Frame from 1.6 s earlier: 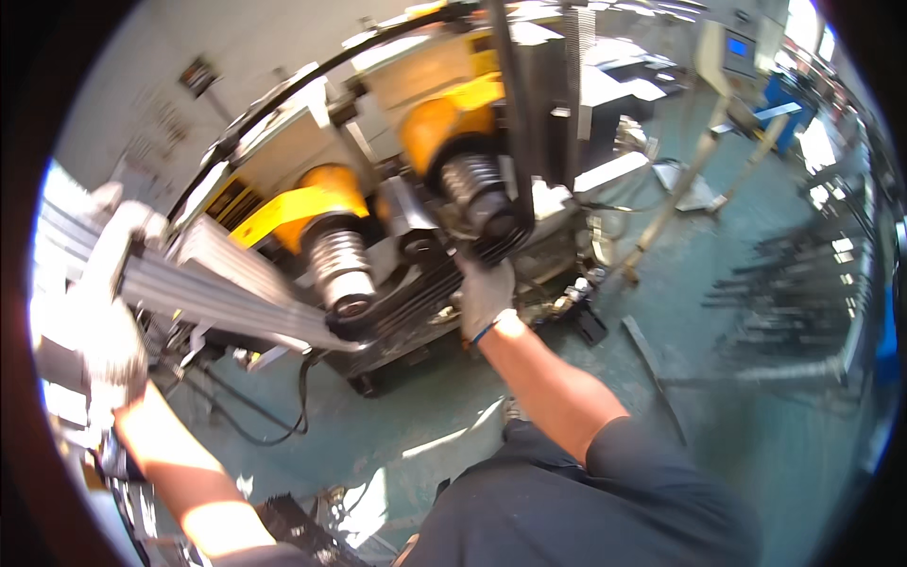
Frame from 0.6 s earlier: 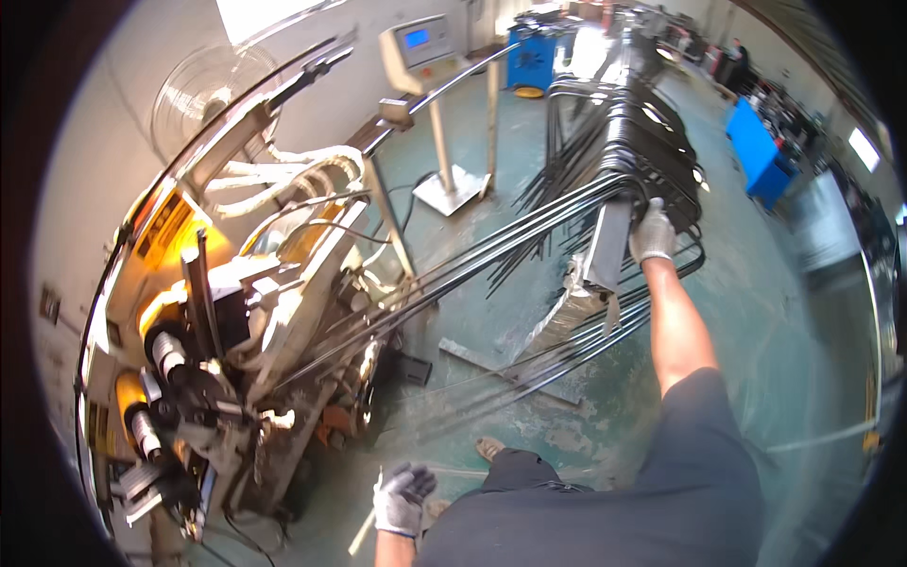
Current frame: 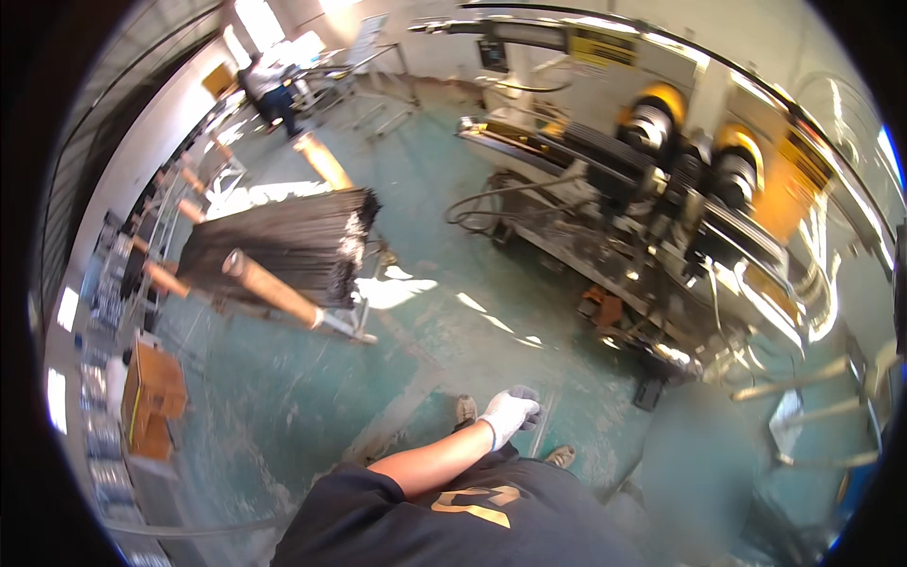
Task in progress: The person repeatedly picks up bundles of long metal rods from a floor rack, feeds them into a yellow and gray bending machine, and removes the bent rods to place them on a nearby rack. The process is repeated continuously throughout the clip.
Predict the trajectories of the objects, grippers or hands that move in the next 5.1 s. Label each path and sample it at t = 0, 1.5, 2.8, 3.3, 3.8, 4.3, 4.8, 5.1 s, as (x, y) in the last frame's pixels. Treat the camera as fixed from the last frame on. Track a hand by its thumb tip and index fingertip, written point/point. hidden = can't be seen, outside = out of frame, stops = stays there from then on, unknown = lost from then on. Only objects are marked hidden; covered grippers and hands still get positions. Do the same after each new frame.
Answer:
bundle of dark metal rods: hidden hidden (299, 230) (343, 239) (438, 174) (554, 158) (630, 183) (644, 185)
left hand: (535, 404)/(537, 398) (242, 248)/(238, 244) (301, 237)/(306, 241) (308, 217)/(308, 219) (361, 122)/(364, 122) (431, 85)/(436, 88) (506, 108)/(515, 113) (508, 98)/(520, 103)
right hand: (719, 520)/(730, 522) (332, 229)/(341, 207) (373, 232)/(390, 230) (460, 278)/(466, 274) (601, 274)/(615, 268) (680, 240)/(682, 238) (692, 204)/(700, 206) (680, 212)/(692, 208)

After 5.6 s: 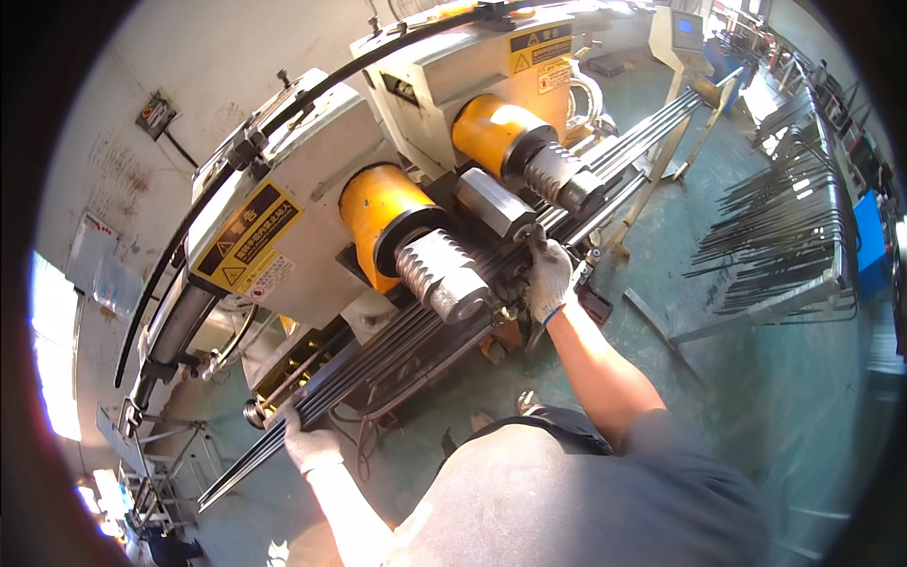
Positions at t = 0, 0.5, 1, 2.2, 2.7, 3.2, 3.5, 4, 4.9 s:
bundle of dark metal rods: (490, 269) (491, 280) (445, 311) (400, 339) (527, 259) (527, 259) (527, 259) (506, 254) (492, 253)
left hand: (282, 407)/(293, 395) (275, 421)/(279, 409) (297, 405)/(305, 388) (212, 497)/(213, 486) (243, 512)/(251, 497) (368, 446)/(363, 434) (346, 435)/(347, 417) (279, 435)/(282, 410) (133, 381)/(142, 364)
right hand: (538, 222)/(519, 247) (592, 300)/(580, 309) (573, 319)/(568, 327) (557, 392)/(559, 401) (542, 380)/(545, 390) (567, 329)/(566, 330) (555, 328)/(556, 325) (548, 231)/(538, 228) (522, 202)/(515, 197)

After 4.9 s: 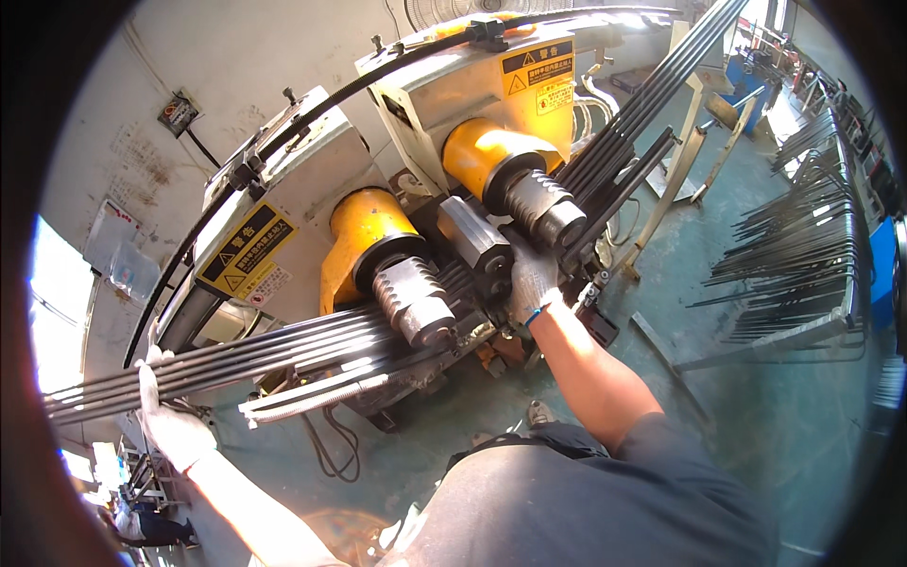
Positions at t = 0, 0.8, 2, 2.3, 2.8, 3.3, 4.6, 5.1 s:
bundle of dark metal rods: (468, 281) (464, 287) (469, 284) (473, 281) (469, 284) (478, 283) (752, 378) (847, 326)
left hand: (142, 363)/(152, 349) (233, 147)/(246, 137) (208, 124)/(215, 110) (206, 92)/(213, 86) (218, 177)/(242, 161) (221, 174)/(224, 153) (357, 515)/(359, 483) (638, 447)/(640, 437)
right hand: (511, 228)/(508, 221) (503, 238)/(494, 226) (495, 233)/(491, 226) (504, 224)/(503, 217) (509, 238)/(507, 238) (507, 240)/(503, 237) (745, 348)/(742, 347) (862, 312)/(865, 314)

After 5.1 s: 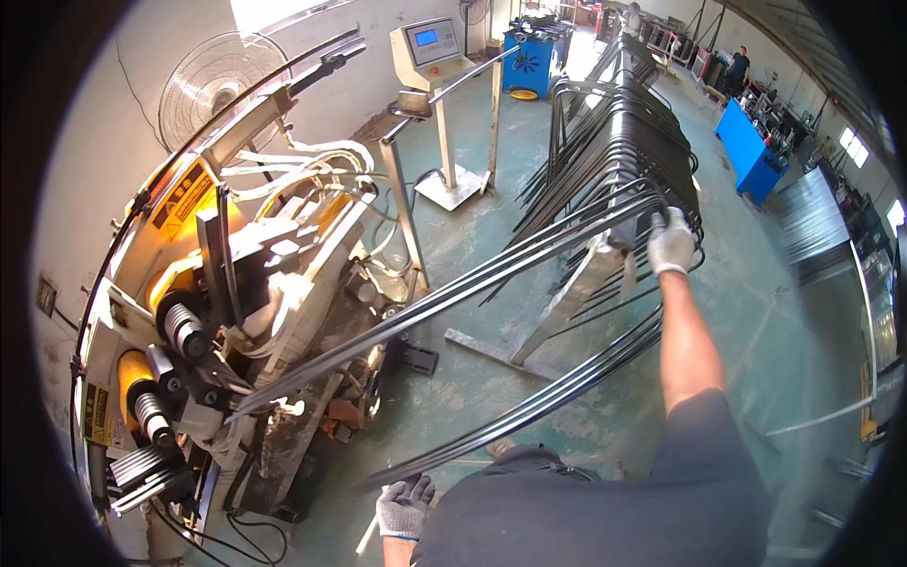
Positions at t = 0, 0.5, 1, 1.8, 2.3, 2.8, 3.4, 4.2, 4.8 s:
bundle of dark metal rods: hidden hidden hidden hidden hidden hidden outside outside (203, 549)
left hand: (397, 484)/(404, 472) (411, 487)/(405, 480) outside unknown
right hand: (658, 212)/(668, 211) (634, 163)/(636, 161) (462, 433)/(460, 420) outside outside outside outside (339, 428)/(317, 416) (261, 403)/(260, 395)

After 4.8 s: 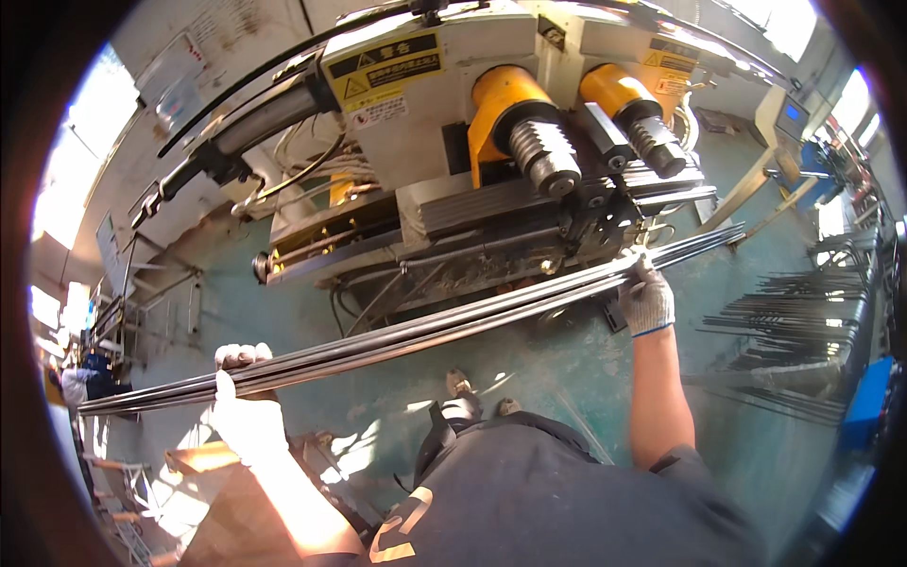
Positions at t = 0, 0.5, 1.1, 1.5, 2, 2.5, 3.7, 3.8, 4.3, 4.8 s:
bundle of dark metal rods: (432, 330) (507, 231) (543, 213) (564, 206) (565, 211) (515, 213) (401, 200) (417, 175) (613, 212) (613, 212)
left hand: (222, 373)/(231, 360) (273, 273)/(286, 273) (276, 256)/(287, 246) (338, 228)/(352, 224) (314, 241)/(325, 235) (332, 240)/(342, 232) (183, 309)/(191, 300) (177, 312)/(190, 299) (336, 314)/(339, 313) (371, 282)/(365, 270)
right hand: (641, 255)/(635, 246) (627, 187)/(620, 180) (603, 188)/(597, 189) (618, 178)/(602, 186) (617, 178)/(603, 182) (623, 231)/(623, 228) (547, 362)/(548, 372) (536, 350)/(539, 361) (588, 325)/(593, 328) (582, 305)/(584, 304)

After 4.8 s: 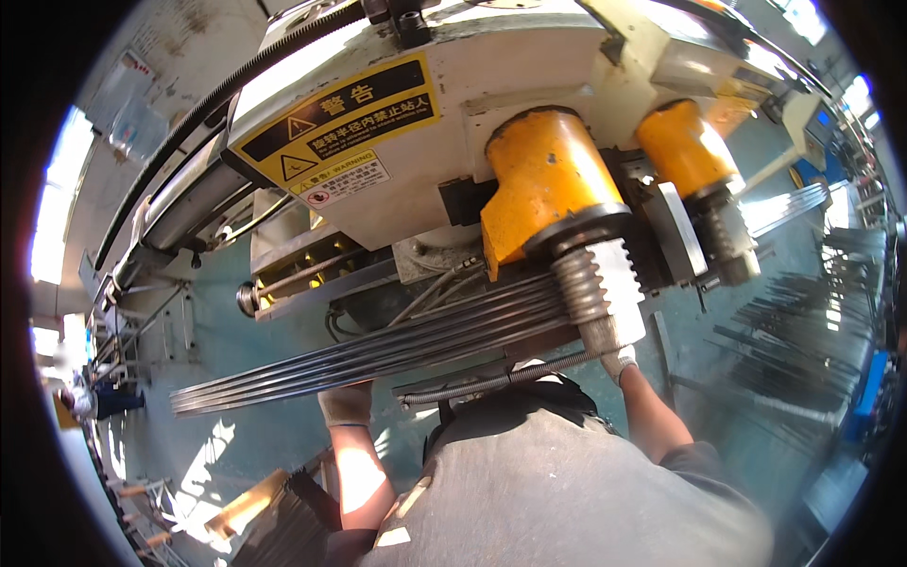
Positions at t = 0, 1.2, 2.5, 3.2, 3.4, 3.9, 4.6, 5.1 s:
bundle of dark metal rods: (645, 281) (630, 276) (611, 275) (612, 272) (612, 272) (614, 274) (623, 284) (629, 295)
left hand: (370, 363)/(360, 347) (171, 361)/(189, 330) outside outside outside unknown
right hand: (595, 340)/(597, 337) (676, 236)/(662, 227) (665, 229)/(658, 213) (665, 226)/(658, 213) (670, 225)/(660, 212) (661, 229)/(650, 221) (652, 235)/(642, 231) (638, 237)/(637, 225)

